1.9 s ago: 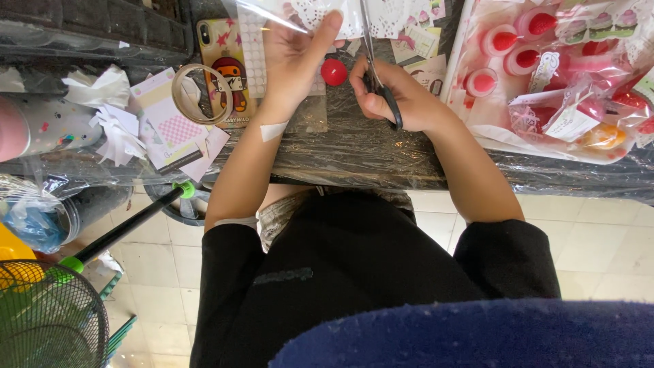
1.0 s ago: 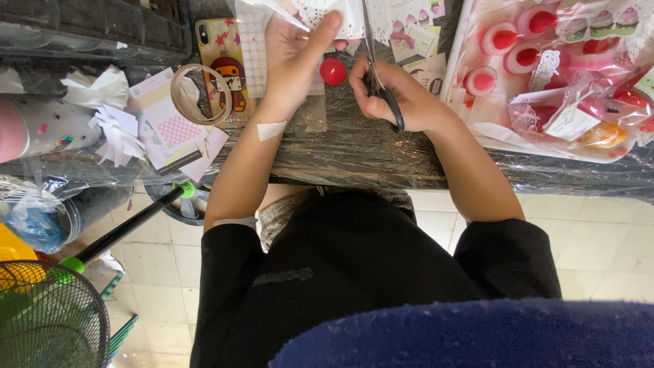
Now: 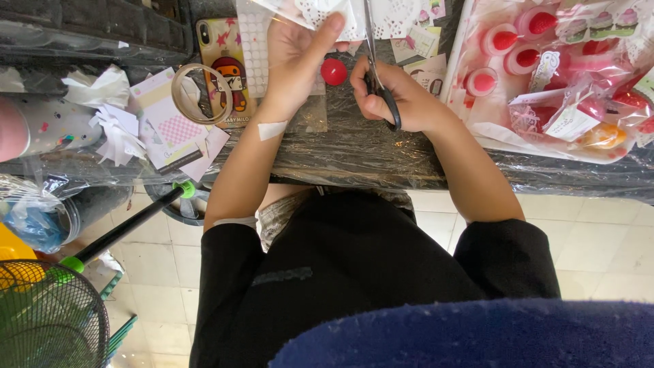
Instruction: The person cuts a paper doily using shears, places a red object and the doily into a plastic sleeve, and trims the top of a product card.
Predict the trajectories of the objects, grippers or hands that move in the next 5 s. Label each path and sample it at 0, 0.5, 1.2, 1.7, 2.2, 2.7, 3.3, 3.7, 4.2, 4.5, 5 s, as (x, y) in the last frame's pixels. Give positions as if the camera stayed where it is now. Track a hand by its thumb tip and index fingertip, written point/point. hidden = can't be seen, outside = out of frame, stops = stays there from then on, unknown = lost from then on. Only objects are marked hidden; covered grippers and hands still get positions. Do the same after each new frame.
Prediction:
left hand: (335, 25)/(338, 7) (337, 26)/(342, 20) (339, 29)/(336, 31) (341, 31)/outside (340, 30)/outside (343, 26)/(339, 1) (347, 30)/(340, 3) (348, 34)/(343, 9) (346, 32)/(345, 9) (346, 32)/(338, 14) (352, 40)/(346, 22)

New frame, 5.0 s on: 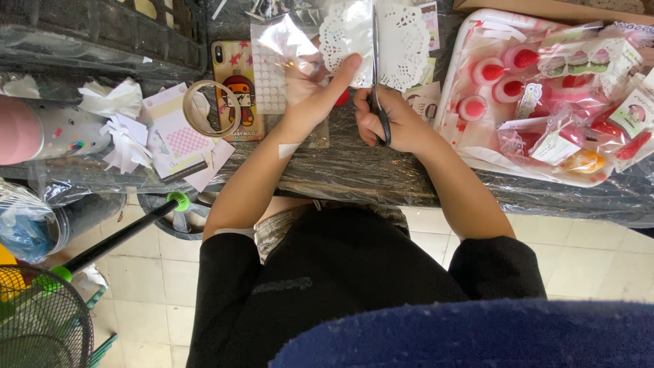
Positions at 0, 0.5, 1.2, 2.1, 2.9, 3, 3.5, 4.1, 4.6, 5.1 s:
clear plastic sleeve with white doily: (327, 43) (328, 43) (331, 46) (328, 48) (328, 48) (331, 51) (332, 55) (335, 60) stops
white doily offcut: hidden hidden hidden (405, 39) hidden hidden hidden hidden (406, 36) (389, 94)
left hand: (354, 66)/(349, 50) (354, 67)/(351, 52) (357, 69)/(353, 47) (354, 68)/(352, 44) (354, 69)/(355, 52) (357, 70)/(357, 52) (357, 72)/(357, 54) (360, 80)/(357, 53) (364, 79)/(363, 60) (363, 79)/(362, 55)

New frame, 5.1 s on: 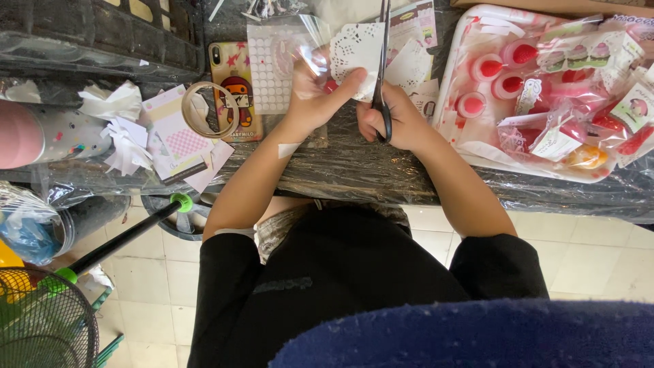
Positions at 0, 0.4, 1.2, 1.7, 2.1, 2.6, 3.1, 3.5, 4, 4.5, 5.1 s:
black-handled scissors: (380, 86) (429, 57) (431, 59) (431, 61) (450, 54) (445, 51) (429, 54) (440, 46) (440, 48) (390, 77) (373, 92)
clear plastic sleeve with white doily: (336, 58) (346, 46) (346, 33) (350, 41) (355, 50) (359, 46) (363, 31) (365, 34) (352, 73) (320, 36) (329, 46)
left hand: (361, 77)/(360, 53) (361, 68)/(360, 53) (354, 55)/(354, 48) (360, 65)/(362, 55) (362, 78)/(360, 65) (363, 69)/(358, 56) (324, 32)/(330, 17) (340, 62)/(325, 5) (359, 83)/(360, 68) (313, 25)/(327, 25) (348, 54)/(350, 44)
right hand: (368, 118)/(360, 106) (394, 60)/(403, 55) (382, 69)/(409, 56) (373, 76)/(408, 58) (402, 55)/(434, 42) (396, 55)/(426, 43) (379, 67)/(411, 51) (397, 52)/(429, 34) (392, 58)/(423, 46) (373, 111)/(368, 81) (363, 133)/(357, 102)

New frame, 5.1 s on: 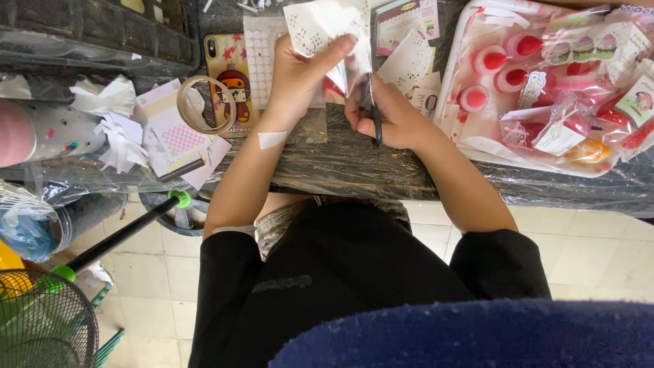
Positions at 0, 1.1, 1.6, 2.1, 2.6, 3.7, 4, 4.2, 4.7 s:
black-handled scissors: (372, 87) (379, 82) (379, 79) (379, 77) (378, 75) stops
clear plastic sleeve with white doily: (327, 39) (338, 49) (337, 47) (336, 47) stops
left hand: (346, 47)/(348, 37) (357, 61)/(356, 48) (355, 58)/(356, 47) stops
right hand: (362, 130)/(355, 97) (371, 131)/(345, 62) (368, 130)/(346, 70) (368, 129)/(349, 66) (363, 127)/(350, 66) (361, 122)/(348, 64) (360, 121)/(347, 72) (359, 121)/(348, 67) (359, 116)/(347, 78)

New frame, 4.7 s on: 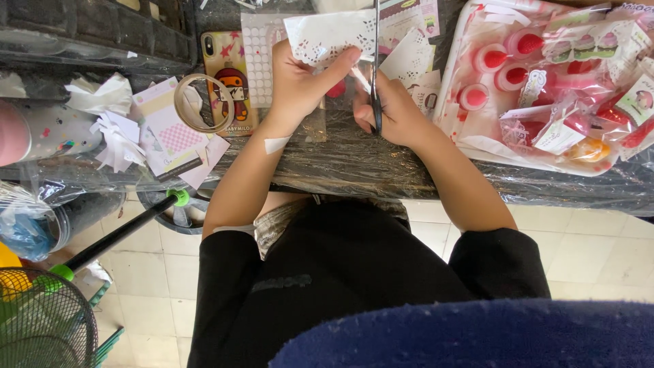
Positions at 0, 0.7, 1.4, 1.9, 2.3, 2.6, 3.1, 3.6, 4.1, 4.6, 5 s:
black-handled scissors: (375, 72) (373, 59) (360, 62) (454, 22) (437, 29) (448, 25) (424, 36) (402, 46) (383, 55) (409, 23) (387, 34)
clear plastic sleeve with white doily: (330, 46) (284, 22) (272, 22) stops
white doily offcut: (409, 55) (409, 55) (409, 55) (409, 55) (418, 75) (424, 66) hidden hidden hidden hidden hidden
small white paper scrap: hidden (356, 58) (356, 58) (356, 58) (356, 58) (356, 58) (356, 58) (356, 58) (365, 59) (382, 59) (366, 81)
left hand: (353, 56)/(350, 44) (291, 39)/outside (309, 19)/(304, 12) (298, 10)/outside (394, 89)/(392, 59) (382, 64)/(386, 59) (381, 67)/(384, 56) (381, 83)/(381, 56) (360, 71)/(368, 61) (369, 45)/(368, 35) (346, 28)/(345, 23)
right hand: (358, 114)/(347, 76) (347, 91)/(369, 65) (367, 78)/(371, 45) (427, 43)/(460, 22) (437, 56)/(456, 26) (428, 56)/(458, 34) unknown

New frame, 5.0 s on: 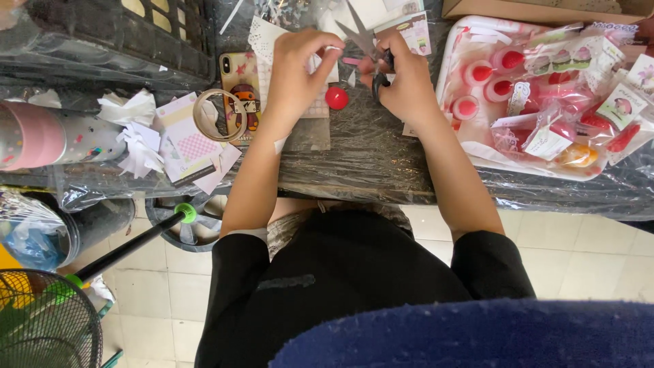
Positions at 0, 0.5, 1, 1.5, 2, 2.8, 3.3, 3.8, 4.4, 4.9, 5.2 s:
black-handled scissors: (375, 54) (364, 74) (402, 47) (386, 54) (366, 61) (401, 49) (407, 52) (400, 41) (390, 41) (378, 47) (378, 47)
clear plastic sleeve with white doily: (266, 43) (266, 43) (266, 43) (266, 43) (266, 43) (315, 34) (352, 69) (304, 37) (263, 30) (278, 34) (259, 31)
left hand: (337, 49)/(336, 45) (230, 19)/outside (350, 72)/(348, 65) (347, 67)/(348, 64) (232, 18)/(228, 10) (286, 23)/outside (336, 50)/(331, 23) (287, 30)/(279, 20) (254, 15)/(248, 10) (229, 11)/(235, 27) (232, 14)/(229, 29)
right hand: (366, 76)/(383, 52) (375, 86)/(380, 65) (376, 59)/(399, 42) (365, 74)/(381, 57) (367, 79)/(379, 59) (370, 63)/(392, 50) (380, 61)/(395, 47) (384, 59)/(400, 22) (389, 64)/(402, 37) (391, 69)/(399, 27) (385, 69)/(390, 43)

